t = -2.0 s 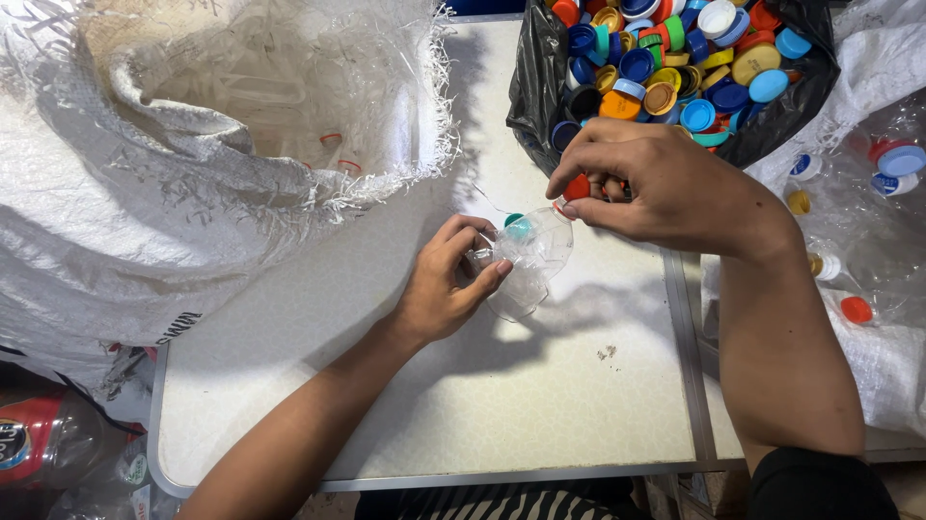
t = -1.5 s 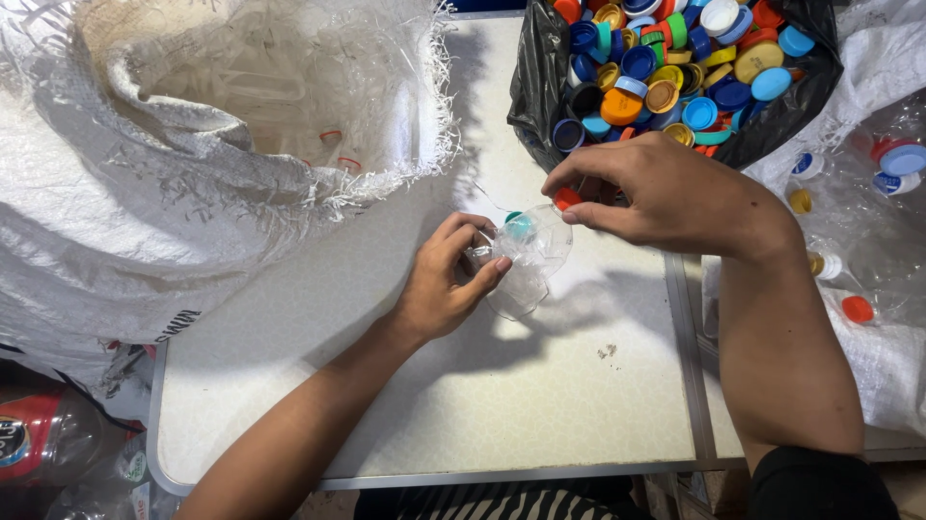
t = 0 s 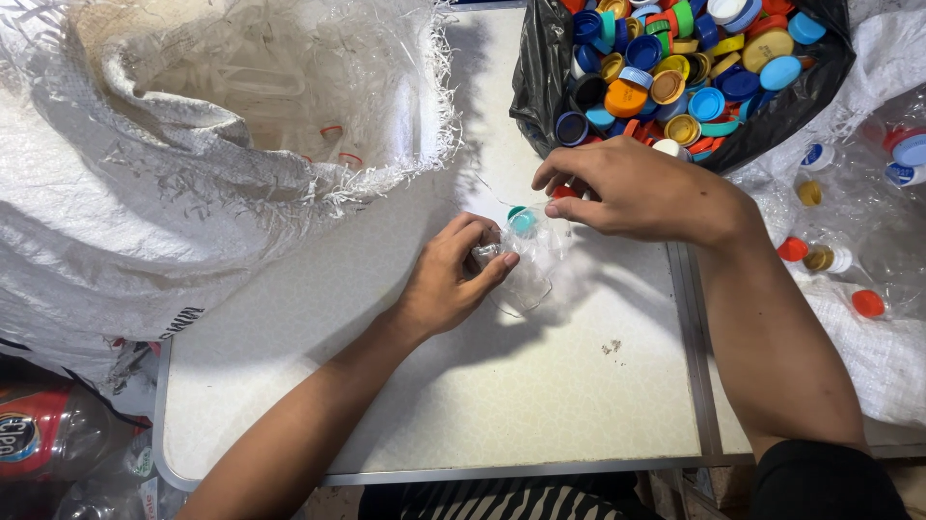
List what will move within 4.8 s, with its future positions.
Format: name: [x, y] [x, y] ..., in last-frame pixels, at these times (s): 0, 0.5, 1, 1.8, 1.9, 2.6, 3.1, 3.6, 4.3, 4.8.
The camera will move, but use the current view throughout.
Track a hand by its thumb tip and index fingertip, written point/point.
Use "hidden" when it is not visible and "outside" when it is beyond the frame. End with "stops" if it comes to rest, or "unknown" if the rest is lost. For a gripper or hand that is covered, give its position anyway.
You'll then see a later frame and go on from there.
clear plastic bottle with red cap: [530, 248] [523, 244] [523, 243] [521, 245] [521, 243] [518, 246] [519, 244] [537, 214] [606, 136] [619, 118]
left hand: [515, 259]/[499, 240] [507, 250]/[498, 232] [501, 250]/[497, 234] [496, 248]/[487, 239] [495, 248]/[488, 236] [488, 247]/[480, 243] [488, 249]/[477, 243] [500, 253]/[477, 205] [507, 257]/[501, 239] [512, 265]/[504, 260]
right hand: [550, 210]/[543, 182] [554, 203]/[548, 186] [561, 203]/[549, 182] [551, 195]/[545, 188] [556, 192]/[548, 186] [551, 205]/[548, 188] [546, 215]/[549, 189] [569, 180]/[575, 157] [657, 93]/[681, 68] [683, 73]/[703, 60]

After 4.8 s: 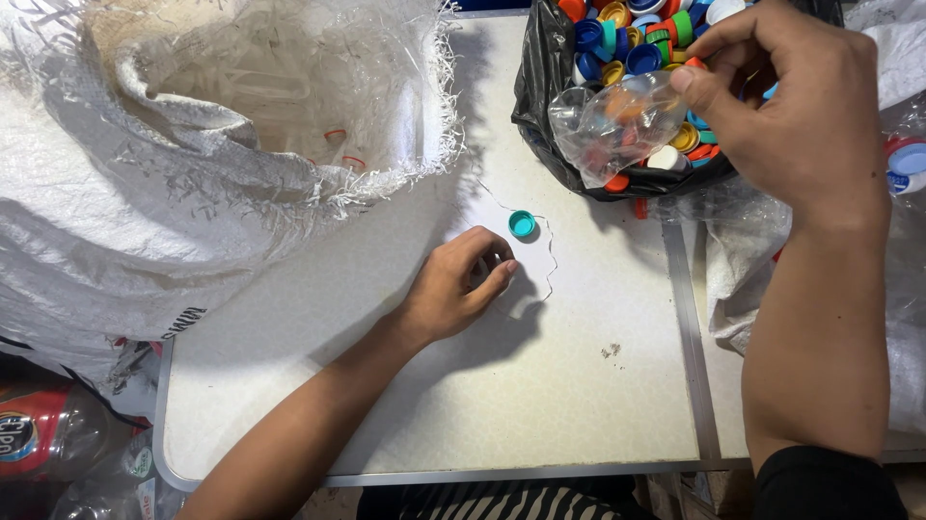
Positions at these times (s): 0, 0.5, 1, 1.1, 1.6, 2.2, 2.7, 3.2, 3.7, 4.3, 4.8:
clear plastic bottle with red cap: [622, 120] [601, 132] [614, 125] [629, 114] [712, 71] [736, 75] [775, 72] outside [882, 223] hidden hidden
left hand: [514, 266]/[506, 261] [516, 274]/[507, 265] [516, 275]/[507, 264] [516, 275]/[506, 265] [515, 274]/[506, 266] [516, 274]/[506, 266] [517, 274]/[508, 268] [510, 267]/[501, 256] [503, 257]/[498, 255] [505, 244]/[488, 264] [489, 245]/[470, 273]
right hand: [687, 76]/[707, 64] [656, 87]/[680, 72] [667, 85]/[692, 71] [685, 71]/[711, 57] [786, 67]/[805, 49] [801, 65]/[829, 48] [853, 67]/[878, 53] outside [868, 256]/[884, 255] [466, 226]/[463, 171] [355, 124]/[300, 87]

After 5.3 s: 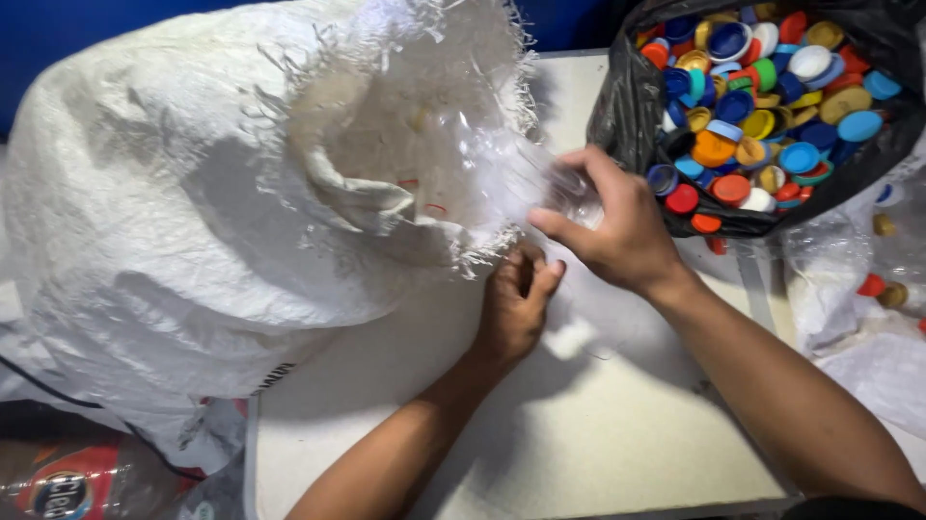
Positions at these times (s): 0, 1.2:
clear plastic bottle with yellow neck ring: [514, 170] [566, 261]
left hand: [564, 268]/[546, 287] [577, 281]/[572, 259]
right hand: [536, 218]/[557, 173] [769, 184]/[797, 163]

